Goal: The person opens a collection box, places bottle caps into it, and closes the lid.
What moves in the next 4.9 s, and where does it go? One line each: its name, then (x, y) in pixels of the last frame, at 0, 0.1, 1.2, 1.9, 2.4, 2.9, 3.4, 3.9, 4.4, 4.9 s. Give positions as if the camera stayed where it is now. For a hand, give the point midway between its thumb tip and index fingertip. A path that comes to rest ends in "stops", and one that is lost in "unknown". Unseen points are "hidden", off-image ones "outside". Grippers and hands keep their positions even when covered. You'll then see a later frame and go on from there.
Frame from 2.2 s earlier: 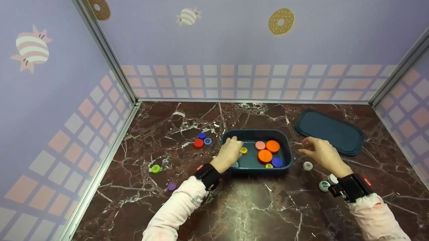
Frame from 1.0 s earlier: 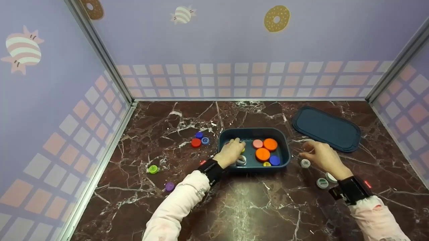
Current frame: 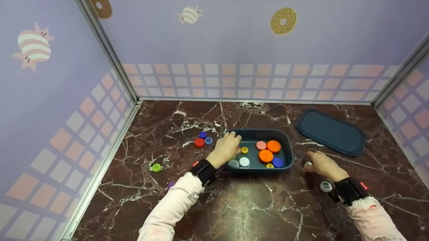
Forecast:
small white cap with dark print: (308, 165) (308, 165) (305, 162) (301, 143) (275, 139) (259, 137) (253, 138) (250, 143) stops
left hand: (237, 143) (235, 142) (201, 141) (194, 149) (193, 155) (195, 156) (195, 159) (191, 162) (189, 161) (170, 158)
right hand: (302, 159) (302, 159) (302, 161) (297, 142) (272, 137) (257, 135) (252, 135) (248, 140) (249, 139) (250, 136)

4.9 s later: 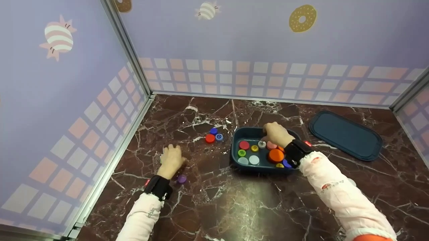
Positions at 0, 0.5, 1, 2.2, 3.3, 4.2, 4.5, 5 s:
left hand: (181, 152) (168, 153) (167, 151) (193, 141) (244, 143) (251, 144) stops
right hand: (261, 134) (268, 129) (282, 125) (311, 141) (319, 154) (323, 158) (323, 159) (326, 163)

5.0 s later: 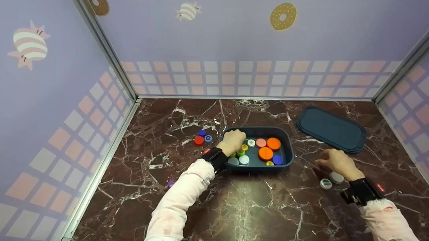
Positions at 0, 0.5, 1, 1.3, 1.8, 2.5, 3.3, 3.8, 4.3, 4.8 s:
translucent white bottle cap: (337, 177) (337, 177) (332, 175) (329, 173) (327, 159) (305, 139) (277, 136) (260, 140) (254, 147) (252, 150)
left hand: (239, 144) (241, 141) (234, 136) (226, 132) (212, 132) (200, 142) (193, 149) (188, 155) (185, 156) (184, 156)
right hand: (314, 158) (327, 169) (327, 171) (325, 170) (322, 156) (301, 137) (273, 134) (257, 137) (250, 144) (248, 145)

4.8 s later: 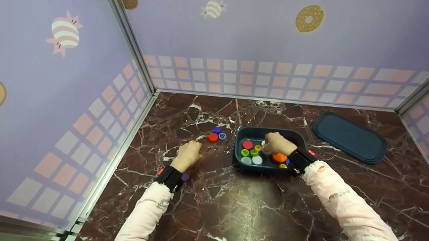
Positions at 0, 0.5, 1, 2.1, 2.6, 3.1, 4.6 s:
left hand: (198, 151) (197, 151) (196, 151) (190, 168) (188, 170) (185, 169) (197, 156)
right hand: (263, 146) (264, 147) (265, 145) (269, 140) (270, 139) (272, 139) (300, 132)

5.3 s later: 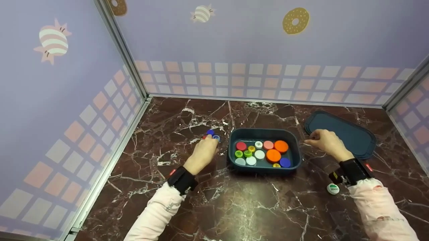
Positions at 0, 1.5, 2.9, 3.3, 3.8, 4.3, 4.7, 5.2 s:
white cap with green logo: (333, 189) (333, 189) (333, 189) (333, 189) (333, 189) (333, 188) (331, 180) (321, 158)
left hand: (214, 145) (259, 155) (261, 153) (260, 150) (259, 147) (254, 144) (242, 140) (234, 138)
right hand: (304, 139) (314, 153) (319, 159) (323, 167) (326, 178) (327, 181) (325, 175) (316, 155)

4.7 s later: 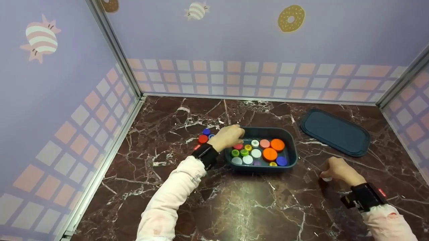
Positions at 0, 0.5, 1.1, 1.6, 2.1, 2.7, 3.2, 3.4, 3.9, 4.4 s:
white cap with green logo: (326, 178) (317, 156) (294, 140) (283, 143) (281, 149) (282, 154) stops
left hand: (239, 139) (230, 137) (214, 143) (203, 154) (202, 156) (202, 157) (201, 158) (201, 159) (202, 156) (199, 143)
right hand: (321, 173) (312, 153) (289, 139) (279, 141) (278, 147) (278, 147) (282, 135) (285, 133) (293, 135) (291, 141)

